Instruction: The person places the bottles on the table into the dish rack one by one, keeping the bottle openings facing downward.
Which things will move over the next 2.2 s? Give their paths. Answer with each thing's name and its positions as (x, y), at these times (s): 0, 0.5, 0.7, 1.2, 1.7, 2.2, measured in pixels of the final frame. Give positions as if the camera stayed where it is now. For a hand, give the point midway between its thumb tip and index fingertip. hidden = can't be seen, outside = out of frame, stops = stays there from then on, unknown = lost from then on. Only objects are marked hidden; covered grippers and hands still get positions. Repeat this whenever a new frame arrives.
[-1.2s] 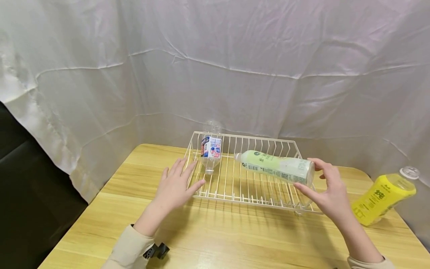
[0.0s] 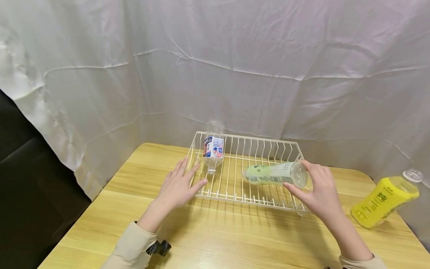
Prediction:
pale green label plastic bottle: (275, 173) (270, 169) (266, 163) (255, 153) (251, 148) (249, 146)
right hand: (293, 174) (282, 164) (276, 156) (262, 134) (254, 123) (252, 121)

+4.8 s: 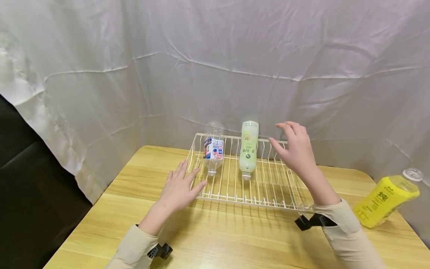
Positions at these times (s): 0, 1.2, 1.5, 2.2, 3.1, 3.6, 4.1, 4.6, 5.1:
yellow label plastic bottle: (386, 200) (386, 200) (386, 200) (386, 200) (384, 198) (380, 197) (370, 190) (353, 179) (334, 166)
right hand: (275, 133) (366, 190) (390, 195) (402, 208) (370, 220) (367, 216) (368, 210) (366, 196) (360, 179)

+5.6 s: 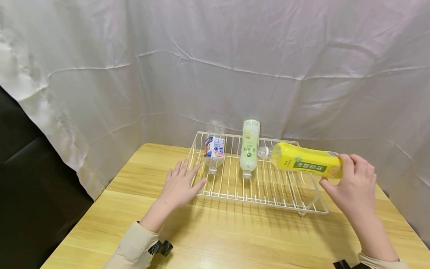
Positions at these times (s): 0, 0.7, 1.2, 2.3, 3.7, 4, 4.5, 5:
yellow label plastic bottle: (304, 161) (285, 165) (278, 170) (274, 172) (273, 173) (274, 175) (278, 176) (288, 171)
right hand: (333, 170) (317, 172) (311, 175) (307, 176) (307, 168) (307, 171) (311, 174) (320, 171)

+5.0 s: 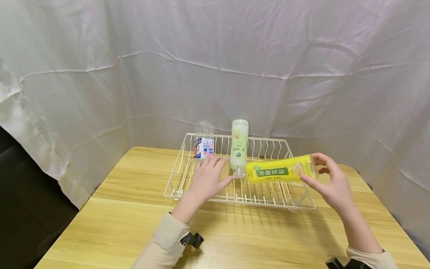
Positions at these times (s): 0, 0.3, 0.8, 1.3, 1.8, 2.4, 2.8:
yellow label plastic bottle: (277, 170) (281, 167) (290, 166) (294, 168) (288, 161) (276, 151) (272, 148)
left hand: (233, 167) (217, 160) (194, 158) unknown
right hand: (307, 168) (311, 165) (313, 164) (313, 163) (303, 146) (282, 125) (277, 122)

